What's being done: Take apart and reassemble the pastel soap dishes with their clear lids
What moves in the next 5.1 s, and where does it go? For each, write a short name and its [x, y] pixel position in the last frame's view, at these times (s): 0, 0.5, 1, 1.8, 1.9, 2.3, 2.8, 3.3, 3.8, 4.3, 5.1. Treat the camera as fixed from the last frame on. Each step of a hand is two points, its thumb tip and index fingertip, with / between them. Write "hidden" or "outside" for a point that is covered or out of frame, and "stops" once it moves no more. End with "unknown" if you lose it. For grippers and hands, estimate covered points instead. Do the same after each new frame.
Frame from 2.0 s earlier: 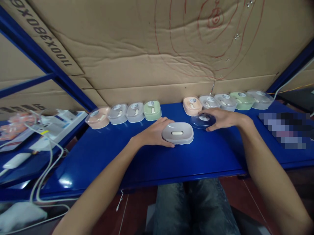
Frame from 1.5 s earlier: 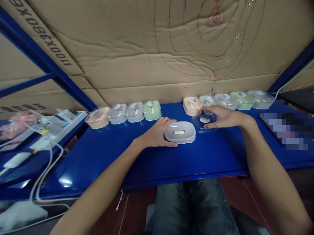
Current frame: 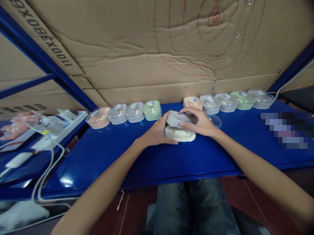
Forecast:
gray soap dish shell: [180, 120] [191, 108] [181, 116] [179, 123] [179, 123] [180, 123] [181, 123] [181, 118] [184, 111] [181, 120] [177, 130]
cream soap dish base: [180, 134] [180, 133] [182, 141] [182, 144] [182, 144] [182, 144] [182, 145] [183, 145] [182, 140] [177, 135] hidden
left hand: [180, 145]/[175, 111] [179, 145]/[179, 122] [179, 158]/[182, 132] [176, 131]/[176, 118] [176, 131]/[176, 119] [178, 134]/[176, 117] [181, 149]/[179, 130] [186, 150]/[178, 134] [178, 155]/[181, 133] [175, 144]/[177, 118] [174, 143]/[177, 122]
right hand: [178, 125]/[178, 115] [199, 95]/[185, 102] [177, 123]/[178, 113] [175, 133]/[172, 120] [175, 132]/[172, 121] [180, 125]/[177, 113] [182, 133]/[178, 122] [182, 128]/[180, 119] [183, 118]/[183, 110] [182, 129]/[179, 117] [179, 142]/[174, 128]

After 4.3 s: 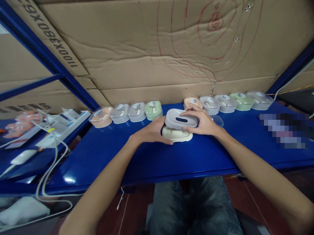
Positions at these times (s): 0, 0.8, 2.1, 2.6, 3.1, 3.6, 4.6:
gray soap dish shell: [182, 120] [177, 130] [179, 131] [181, 131] [183, 130] [184, 129] [186, 133]
clear lid with sticker: [217, 120] [217, 120] [206, 123] [208, 123] [207, 124] [210, 125] [202, 124]
left hand: [175, 143]/[177, 118] [175, 142]/[177, 121] [175, 144]/[177, 124] [177, 143]/[177, 124] [181, 142]/[179, 122] [182, 143]/[179, 121] [183, 147]/[182, 119]
right hand: [182, 129]/[180, 117] [179, 141]/[174, 127] [206, 121]/[205, 113] [212, 131]/[213, 117] [212, 131]/[213, 118] [211, 131]/[216, 120] [199, 131]/[201, 114]

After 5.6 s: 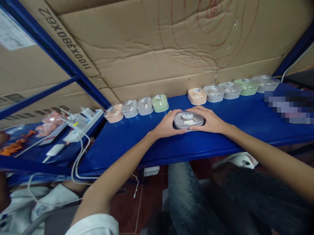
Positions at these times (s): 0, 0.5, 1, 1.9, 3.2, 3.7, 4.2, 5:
gray soap dish shell: [189, 121] [188, 121] [187, 118] [182, 104] [184, 100] stops
clear lid with sticker: [189, 119] [188, 118] [187, 115] [182, 100] [184, 97] stops
green soap dish shell: [160, 104] [160, 104] [160, 104] [160, 104] [160, 104] [160, 104] [164, 107] [171, 112]
clear lid with sticker: [160, 101] [160, 101] [160, 101] [160, 101] [160, 101] [160, 101] [164, 103] [171, 109]
left hand: [188, 132]/[184, 112] [184, 130]/[186, 112] [182, 126]/[184, 113] [182, 111]/[181, 104] [182, 105]/[186, 98] [182, 106]/[185, 99] [174, 104]/[173, 92] [176, 116]/[171, 109]
right hand: [189, 129]/[185, 112] [189, 130]/[188, 109] [189, 124]/[190, 108] [193, 115]/[193, 110] [192, 116]/[192, 111] [193, 116]/[192, 111] [193, 116]/[192, 111] [191, 119]/[192, 111]

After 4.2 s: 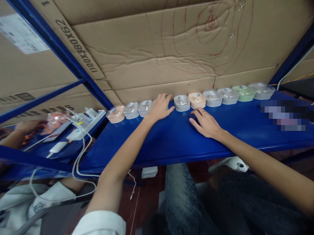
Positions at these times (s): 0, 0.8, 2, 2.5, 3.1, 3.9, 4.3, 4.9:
green soap dish shell: [164, 110] [170, 115] [186, 124] stops
clear lid with sticker: [163, 106] [170, 112] [187, 121] [187, 121] [205, 111] [210, 114] stops
left hand: [173, 107]/[172, 96] [174, 119]/[170, 112] [185, 135]/[187, 114] [186, 136]/[185, 109] [184, 135]/[184, 110] [185, 136]/[184, 113] stops
right hand: [190, 119]/[190, 115] [189, 122]/[190, 115] [186, 134]/[183, 114] [186, 130]/[185, 113] [205, 117]/[204, 106] [209, 120]/[205, 106] [193, 131]/[188, 112] [185, 134]/[182, 125]

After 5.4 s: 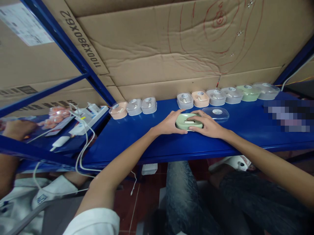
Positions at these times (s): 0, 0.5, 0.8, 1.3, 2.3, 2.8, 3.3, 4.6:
green soap dish shell: [189, 121] [192, 118] [203, 114] [198, 127] [197, 128] [199, 117] [192, 117] [188, 121]
cream soap dish base: hidden [189, 129] [187, 124] [181, 117] [181, 116] [178, 119] [188, 127] hidden
left hand: [188, 134]/[187, 111] [187, 135]/[186, 109] [186, 134]/[185, 118] [182, 129]/[178, 118] [181, 126]/[179, 112] [184, 128]/[181, 109] [188, 134]/[184, 104] [187, 132]/[187, 114]
right hand: [189, 129]/[186, 122] [191, 124]/[191, 117] [202, 116]/[200, 113] [199, 136]/[193, 122] [201, 139]/[191, 118] [200, 127]/[193, 107] [194, 126]/[189, 116] [191, 130]/[186, 122]

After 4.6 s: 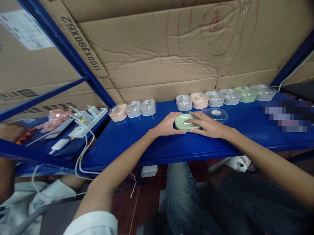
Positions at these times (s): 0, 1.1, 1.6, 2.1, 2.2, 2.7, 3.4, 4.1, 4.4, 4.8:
clear lid with sticker: [216, 115] [211, 116] [194, 118] [192, 121] [192, 121] [191, 121] [191, 121] [188, 120] stops
right hand: [190, 132]/[185, 123] [210, 123]/[207, 109] [191, 126]/[188, 109] [188, 129]/[185, 115] [189, 130]/[185, 117] [189, 131]/[186, 116] [188, 133]/[185, 116] [188, 133]/[185, 112] [188, 133]/[185, 112] [191, 128]/[189, 109]

